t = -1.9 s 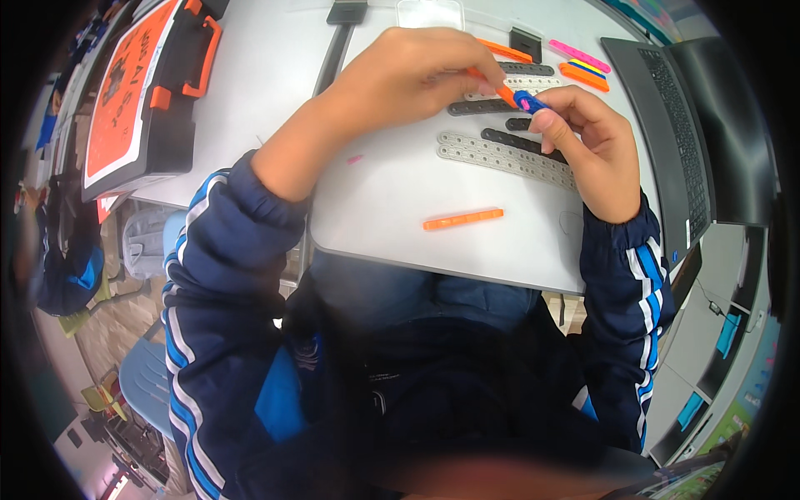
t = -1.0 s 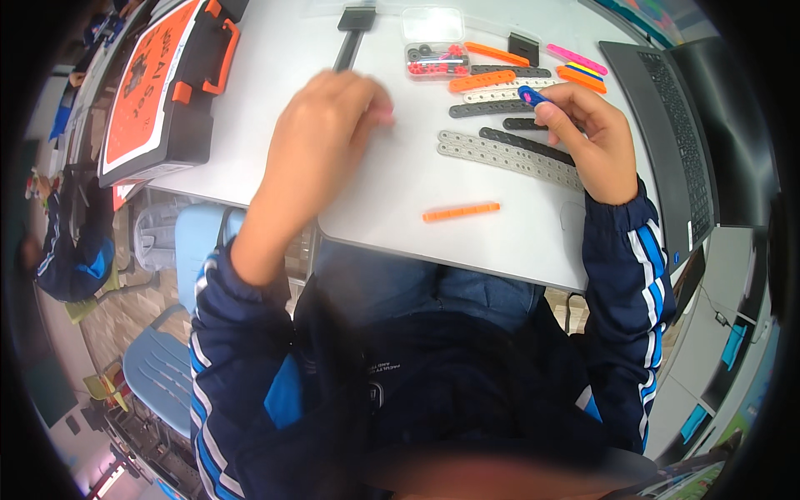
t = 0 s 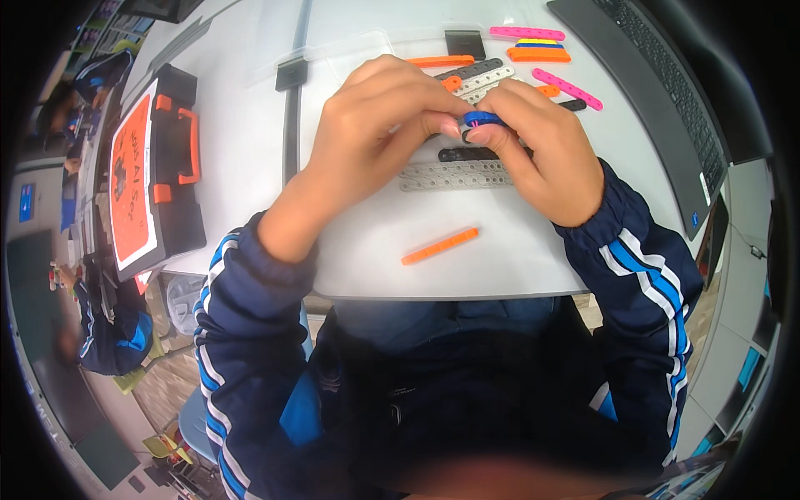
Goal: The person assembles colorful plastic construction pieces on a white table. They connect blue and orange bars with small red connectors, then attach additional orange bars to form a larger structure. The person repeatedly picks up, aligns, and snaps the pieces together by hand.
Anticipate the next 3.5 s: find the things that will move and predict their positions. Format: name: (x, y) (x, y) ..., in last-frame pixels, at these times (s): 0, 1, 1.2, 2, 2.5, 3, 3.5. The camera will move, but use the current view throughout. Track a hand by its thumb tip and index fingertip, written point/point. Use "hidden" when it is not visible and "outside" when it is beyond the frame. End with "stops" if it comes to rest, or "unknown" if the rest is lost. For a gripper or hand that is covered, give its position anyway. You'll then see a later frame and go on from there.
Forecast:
short blue bar: (485, 121) (481, 140) (482, 132) (503, 90) (562, 44) (562, 74) (546, 52)
left hand: (440, 118)/(458, 109) (442, 123)/(459, 116) (432, 109)/(445, 103) (359, 71)/(364, 65) (375, 66)/(374, 59) (419, 108)/(411, 90) (418, 105)/(411, 87)
right hand: (474, 134)/(484, 119) (468, 154)/(478, 142) (467, 145)/(475, 135) (497, 94)/(490, 81) (562, 57)/(555, 32) (581, 81)/(571, 66) (575, 66)/(570, 48)

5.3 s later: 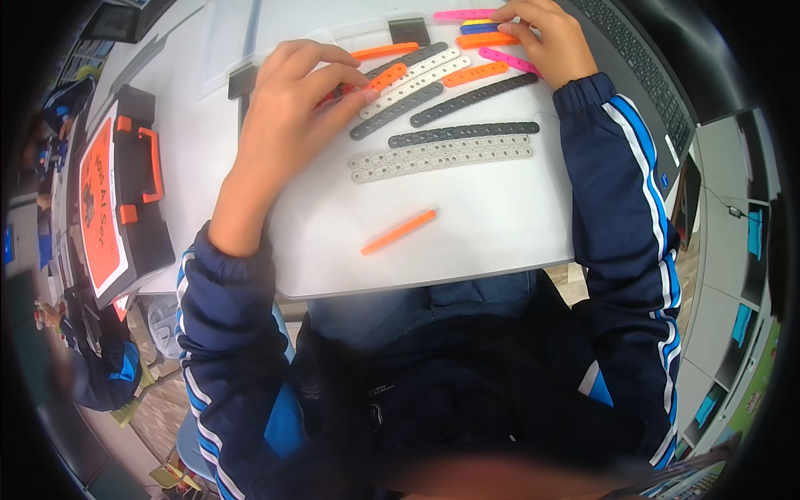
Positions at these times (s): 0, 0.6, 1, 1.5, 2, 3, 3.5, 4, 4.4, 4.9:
left hand: (363, 96)/(357, 80) (363, 95)/(356, 87) (366, 92)/(361, 82) (370, 85)/(368, 60) (372, 85)/(372, 53) (377, 86)/(376, 60) (380, 86)/(377, 62) (381, 87)/(377, 65) stops
right hand: (513, 29)/(505, 21) (508, 32)/(504, 17) (511, 16)/(508, 2) outside outside outside outside outside outside outside

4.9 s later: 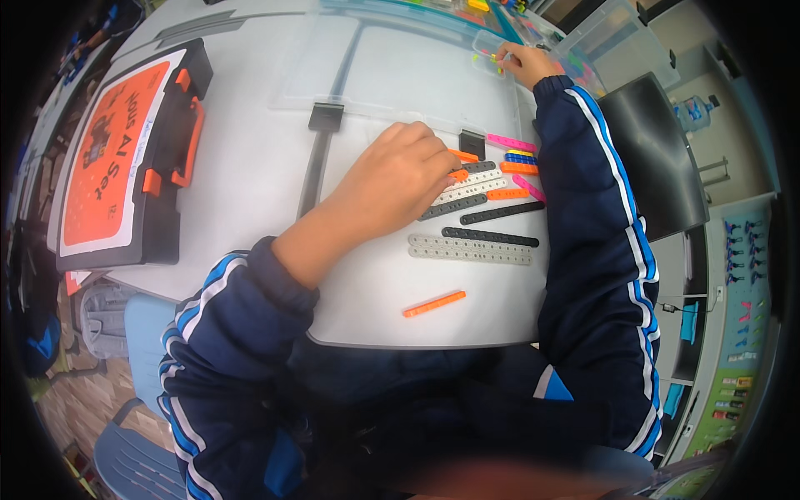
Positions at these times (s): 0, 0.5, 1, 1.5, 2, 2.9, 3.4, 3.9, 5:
small lime-green connector: hidden hidden hidden hidden hidden (493, 72) (490, 74) (490, 73) (538, 134)
right hand: (499, 63)/(499, 57) (491, 60)/(498, 60) (489, 62)/(495, 59) (480, 77)/(483, 66) (486, 70)/(490, 64) (493, 68)/(495, 65) (495, 73)/(492, 70) (491, 72)/(492, 69) (536, 146)/(537, 139)

